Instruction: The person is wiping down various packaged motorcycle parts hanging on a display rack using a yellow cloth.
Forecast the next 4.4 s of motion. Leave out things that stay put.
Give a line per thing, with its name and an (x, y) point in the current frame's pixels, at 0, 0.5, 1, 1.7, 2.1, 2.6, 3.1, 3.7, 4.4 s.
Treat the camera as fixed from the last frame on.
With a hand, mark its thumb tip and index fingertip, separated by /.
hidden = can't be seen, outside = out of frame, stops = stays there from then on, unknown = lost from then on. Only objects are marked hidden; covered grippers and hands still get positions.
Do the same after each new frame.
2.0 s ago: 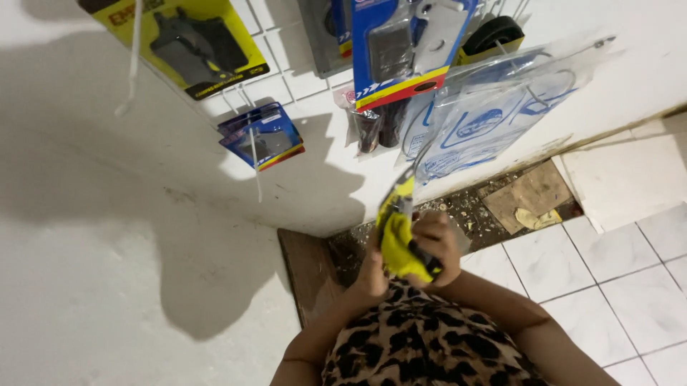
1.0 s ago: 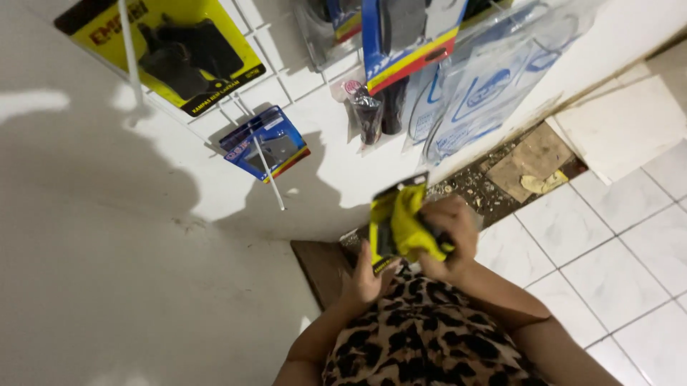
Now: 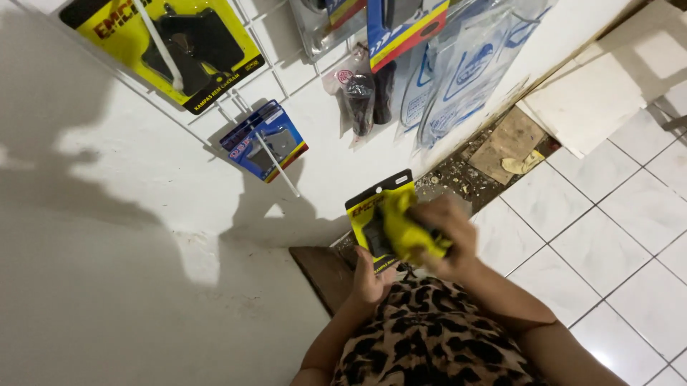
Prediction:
yellow and black cloth: (413, 229) (452, 225) (441, 261) (467, 247) (447, 250) (462, 255) (463, 244) (429, 272) (424, 263)
yellow brake pad package: (378, 220) (399, 233) (388, 227) (412, 246) (366, 220) (395, 227) (400, 220) (385, 233) (380, 226)
left hand: (357, 252)/(385, 239) (373, 260)/(393, 240) (373, 259)/(379, 232) (393, 263)/(400, 252) (341, 244)/(356, 211) (378, 253)/(356, 213) (376, 249)/(402, 217) (385, 273)/(393, 248) (402, 265)/(364, 266)
right hand: (409, 249)/(410, 218) (447, 242)/(457, 211) (440, 274)/(443, 241) (460, 263)/(469, 235) (444, 260)/(442, 235) (458, 276)/(462, 242) (458, 264)/(466, 235) (428, 287)/(429, 255) (422, 272)/(422, 246)

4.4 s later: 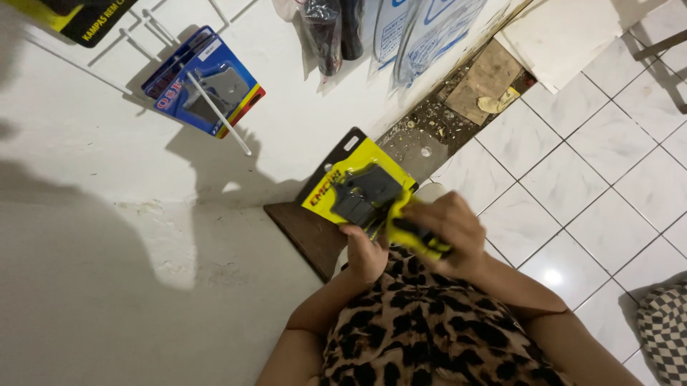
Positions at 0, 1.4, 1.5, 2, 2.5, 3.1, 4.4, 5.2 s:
yellow and black cloth: (412, 232) (411, 240) (407, 255) (422, 241) (422, 243) (406, 269) (423, 234) (412, 258)
yellow brake pad package: (361, 188) (367, 197) (368, 192) (382, 199) (381, 207) (377, 197) (413, 188) (419, 202)
left hand: (385, 228)/(345, 233) (376, 251)/(404, 228) (381, 252)/(399, 223) (392, 251)/(374, 237) (388, 259)/(377, 267) (385, 246)/(391, 240) (406, 240)/(417, 213) (392, 253)/(419, 235)
right hand: (409, 241)/(410, 213) (411, 258)/(399, 227) (411, 268)/(397, 241) (422, 259)/(407, 230) (421, 251)/(408, 227) (417, 289)/(392, 262) (428, 245)/(419, 214) (417, 269)/(414, 242)

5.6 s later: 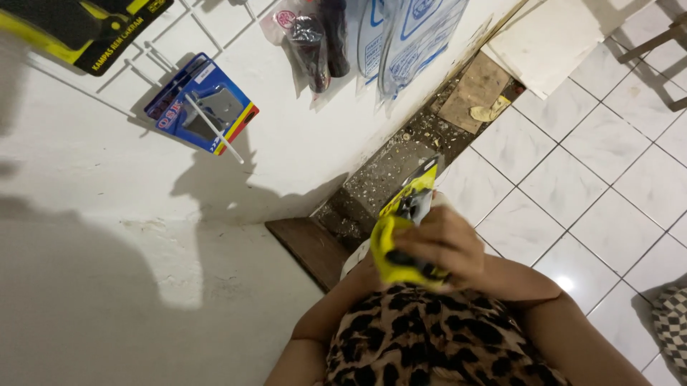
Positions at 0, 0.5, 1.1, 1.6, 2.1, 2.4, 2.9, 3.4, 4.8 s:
yellow and black cloth: (401, 255) (432, 194) (398, 250) (410, 216) (405, 225) (406, 207) (384, 252) (409, 200) (386, 243)
yellow brake pad package: (410, 199) (393, 212) (385, 196) (372, 198) (374, 203) (375, 207) (366, 194) (373, 211) (379, 188)
left hand: (382, 263)/(399, 229) (376, 255)/(396, 237) (384, 251)/(374, 224) (381, 238)/(400, 225) (370, 256)/(387, 225) (388, 251)/(377, 222) (355, 240)/(387, 192) (390, 254)/(362, 233) (365, 238)/(390, 210)
right hand: (409, 268)/(401, 241) (422, 230)/(421, 200) (408, 258)/(398, 232) (410, 236)/(403, 207) (405, 243)/(399, 213) (403, 237)/(401, 205) (390, 260)/(382, 234) (403, 216)/(409, 190) (389, 255)/(384, 227)

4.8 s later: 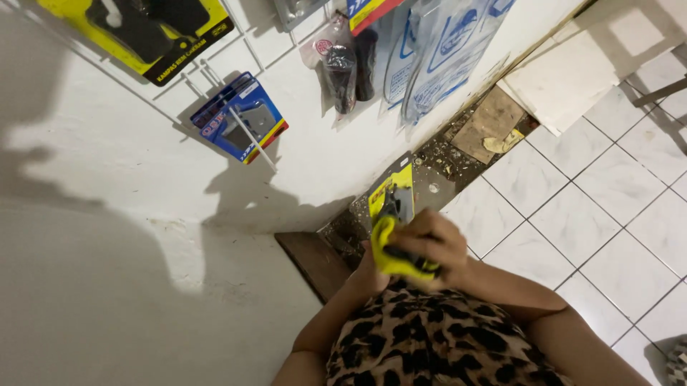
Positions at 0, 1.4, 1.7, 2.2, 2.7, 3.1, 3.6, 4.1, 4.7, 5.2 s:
yellow and black cloth: (398, 252) (415, 207) (405, 237) (419, 234) (419, 234) (413, 242) (447, 203) (418, 209) (369, 231) (356, 243)
yellow brake pad package: (393, 200) (377, 210) (361, 209) (374, 214) (369, 210) (357, 206) (398, 226) (382, 219) (368, 191) (363, 192)
left hand: (377, 247)/(403, 223) (366, 250)/(370, 231) (348, 245)/(352, 217) (355, 247)/(361, 225) (351, 239)/(360, 211) (344, 229)/(361, 195) (384, 244)/(404, 215) (374, 244)/(380, 203) (365, 248)/(369, 217) (340, 230)/(361, 215)
right hand: (401, 264)/(398, 236) (413, 230)/(411, 199) (408, 254)/(404, 221) (420, 247)/(420, 217) (418, 250)/(418, 219) (415, 256)/(413, 224) (437, 217)/(449, 191) (413, 230)/(416, 193) (371, 251)/(363, 217) (365, 256)/(351, 225)

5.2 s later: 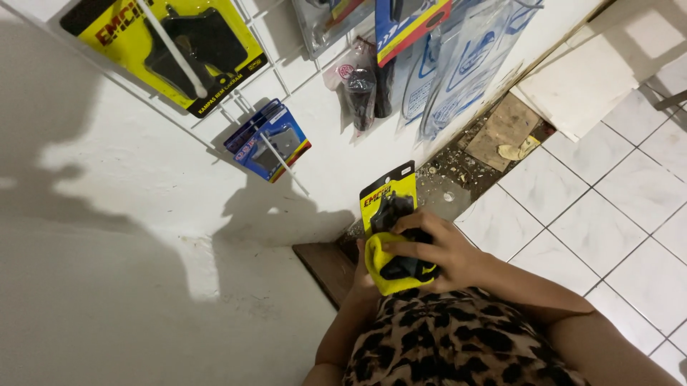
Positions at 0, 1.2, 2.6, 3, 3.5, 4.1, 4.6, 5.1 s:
yellow and black cloth: (395, 265) (420, 240) (423, 249) (416, 250) (422, 230) (413, 242) (403, 262) (416, 238)
yellow brake pad package: (390, 207) (411, 201) (412, 205) (409, 204) (404, 209) (397, 202) (395, 206) (406, 198)
left hand: (367, 245)/(387, 230) (397, 264)/(396, 234) (397, 244)/(410, 240) (390, 248)/(404, 237) (386, 244)/(404, 237) (398, 254)/(383, 241) (386, 247)/(377, 235) (390, 252)/(404, 233)
right hand: (405, 279)/(389, 247) (422, 259)/(419, 224) (426, 264)/(424, 227) (419, 262)/(417, 228) (423, 251)/(423, 214) (418, 261)/(413, 228) (406, 274)/(400, 245) (416, 263)/(410, 230)

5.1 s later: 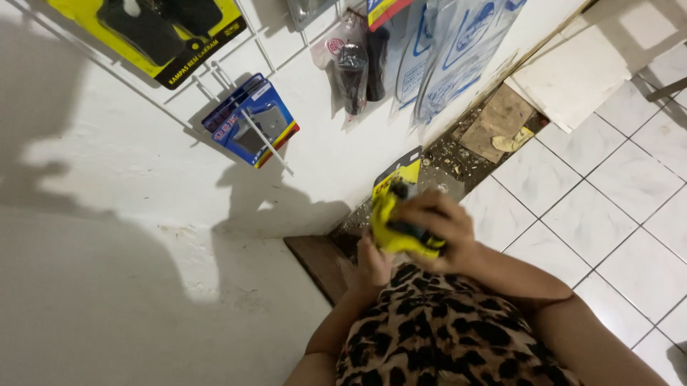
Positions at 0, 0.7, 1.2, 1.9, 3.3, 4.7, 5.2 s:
yellow and black cloth: (403, 225) (386, 258) (390, 248) (386, 246) (394, 259) (402, 243) (419, 241)
yellow brake pad package: (395, 189) (385, 201) (388, 197) (382, 199) (367, 208) (362, 214) (371, 224)
left hand: (380, 243)/(394, 224) (374, 250)/(373, 228) (386, 241)/(378, 228) (363, 247)/(382, 245) (330, 251)/(383, 206) (373, 257)/(363, 248) (348, 247)/(351, 215)
right hand: (402, 250)/(396, 217) (390, 270)/(375, 241) (392, 263)/(380, 230) (386, 263)/(374, 230) (398, 274)/(380, 249) (402, 253)/(393, 224) (421, 254)/(409, 226)

